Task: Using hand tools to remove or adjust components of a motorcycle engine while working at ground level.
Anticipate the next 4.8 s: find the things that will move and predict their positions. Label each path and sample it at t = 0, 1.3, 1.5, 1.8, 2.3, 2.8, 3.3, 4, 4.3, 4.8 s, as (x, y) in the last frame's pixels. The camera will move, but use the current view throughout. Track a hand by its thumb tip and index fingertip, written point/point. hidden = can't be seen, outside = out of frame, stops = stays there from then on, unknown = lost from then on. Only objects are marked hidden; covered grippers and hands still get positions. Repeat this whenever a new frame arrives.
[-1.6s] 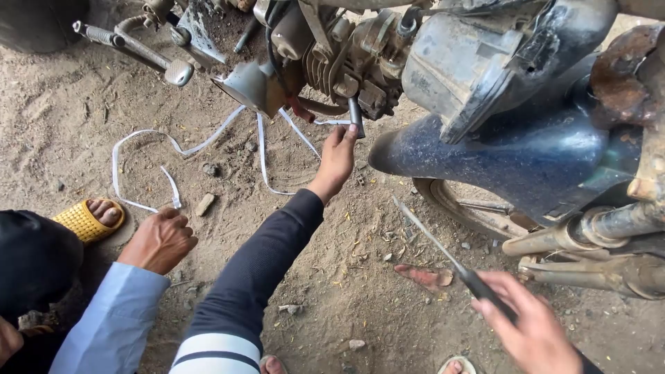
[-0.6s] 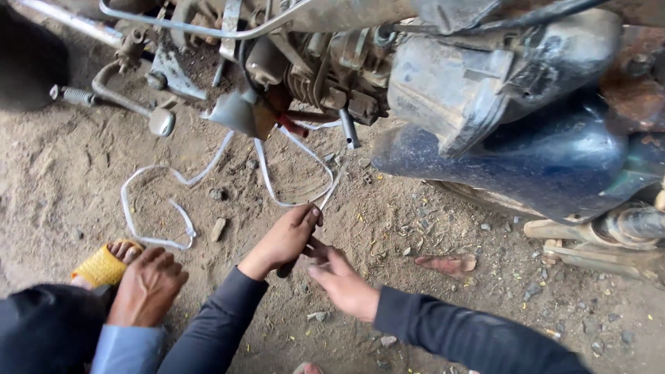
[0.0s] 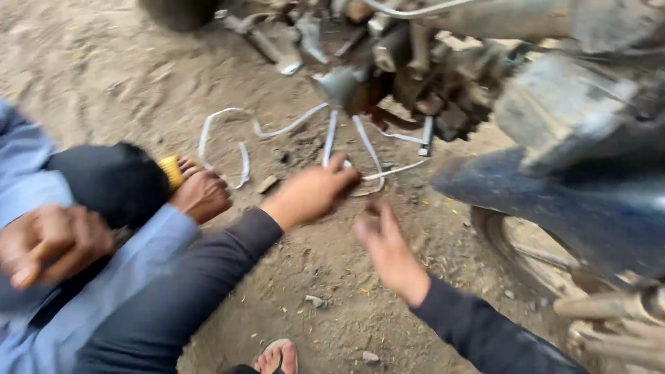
black-handled flat screwdriver: (364, 179) outside outside (343, 63) (364, 152) (381, 138) (382, 141) (386, 145) (381, 142) (378, 150)
left hand: (338, 191)/(355, 177) (380, 2)/(357, 2) outside (335, 66)/(341, 47) (367, 149)/(369, 160) (382, 142)/(385, 148) (385, 138)/(381, 146) (370, 156)/(373, 140) (373, 152)/(364, 141) (373, 161)/(371, 146)

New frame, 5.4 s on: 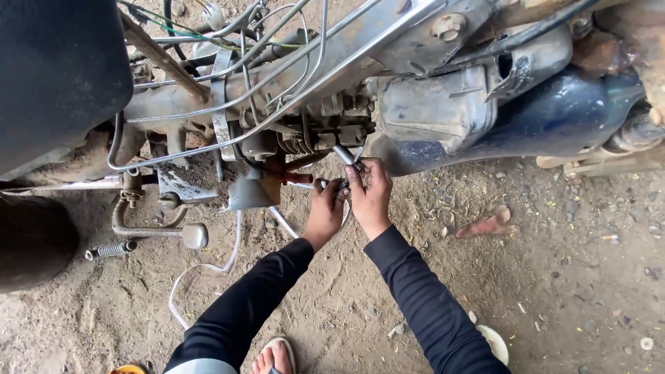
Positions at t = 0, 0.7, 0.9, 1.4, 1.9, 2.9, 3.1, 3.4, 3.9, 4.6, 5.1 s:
black-handled flat screwdriver: (339, 188) (312, 290) (304, 287) (296, 276) (282, 267) (287, 256) (285, 255) (287, 257) stops
left hand: (347, 189)/(342, 181) (318, 297)/(309, 302) (309, 296)/(300, 298) (299, 285)/(293, 287) (284, 277)/(279, 279) (291, 266)/(287, 266) (289, 268)/(285, 268) (289, 269)/(285, 267) (293, 268)/(289, 266) stops
right hand: (352, 166)/(359, 165) (351, 163)/(346, 169) (345, 166)/(354, 156) (346, 167)/(353, 152) (353, 163)/(348, 165) (356, 162)/(357, 168) (346, 167)/(354, 167) (355, 160)/(357, 162) (355, 162)/(359, 160) stops

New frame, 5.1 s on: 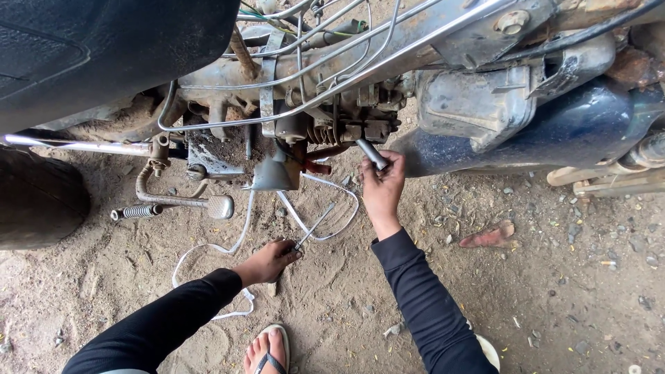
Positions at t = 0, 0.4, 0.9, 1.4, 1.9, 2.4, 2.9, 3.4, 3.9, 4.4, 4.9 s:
black-handled flat screwdriver: (298, 245) (300, 244) (301, 242) (316, 235) (322, 237) (323, 234) (324, 233) (323, 233) (323, 232) stops
left hand: (301, 256)/(295, 255) (302, 259)/(297, 256) (303, 259)/(297, 256) (316, 251)/(315, 254) (322, 255)/(319, 260) (323, 255)/(319, 261) (325, 250)/(323, 256) (323, 249)/(321, 255) (324, 244)/(321, 253) (324, 245)/(323, 252) (323, 239)/(323, 248)
right hand: (365, 160)/(381, 156) (375, 157)/(384, 155) (367, 156)/(387, 156) (371, 157)/(376, 159) (376, 157)/(384, 158) (374, 159)/(381, 159) (370, 158)/(382, 156) (376, 157)/(381, 156) (380, 160)/(380, 159) (375, 160)/(383, 154) (383, 158)/(379, 159)

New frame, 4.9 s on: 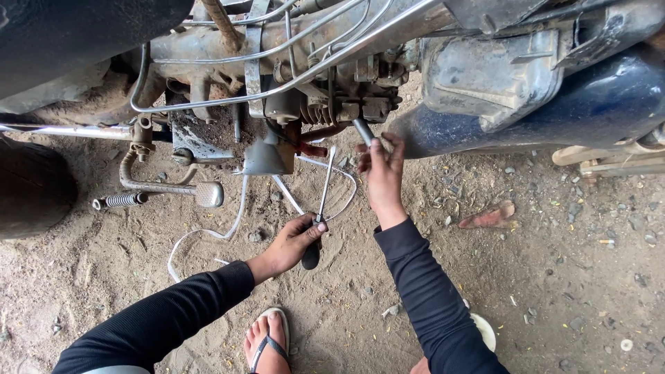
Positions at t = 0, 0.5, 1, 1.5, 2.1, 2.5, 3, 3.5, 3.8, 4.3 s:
black-handled flat screwdriver: (321, 212) (327, 230) (327, 230) (332, 205) (336, 168) (319, 177) (300, 224) (286, 266) (306, 256) (292, 231)
tubular metal spark plug socket wrench: (366, 134) (364, 139) (369, 137) (365, 136) (365, 140) (359, 175) (338, 222) (352, 204) (349, 204) (355, 204)
spark plug with white insulator: hidden hidden hidden hidden (353, 123) (347, 161) (329, 231) (320, 236) (315, 239) (307, 243)
left hand: (320, 224)/(321, 233) (328, 237)/(330, 231) (324, 245)/(324, 235) (346, 217)/(345, 219) (355, 177)/(356, 172) (348, 184)/(341, 169) (338, 242)/(332, 216) (309, 280)/(304, 264) (315, 270)/(321, 261) (299, 259)/(326, 218)
right hand: (383, 138)/(379, 139) (376, 141)/(373, 144) (366, 145)/(378, 146) (372, 136)/(376, 142) (361, 149)/(375, 156) (360, 183)/(374, 177) (339, 233)/(355, 217) (359, 206)/(356, 200) (352, 201)/(355, 202) (361, 198)/(364, 202)

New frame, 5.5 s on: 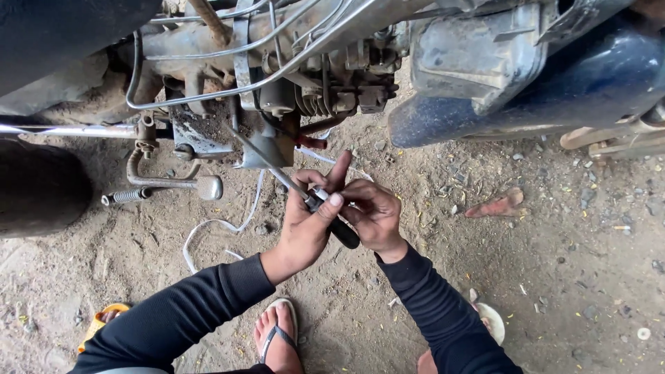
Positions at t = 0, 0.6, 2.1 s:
black-handled flat screwdriver: (301, 193) (274, 202) (306, 199)
spark plug with white insulator: (324, 194) (334, 204) (339, 201)
left hand: (334, 196)/(324, 184) (332, 214)/(327, 197) (337, 204)/(340, 187)
right hand: (338, 207)/(341, 197) (345, 211)/(353, 204) (368, 192)/(365, 187)

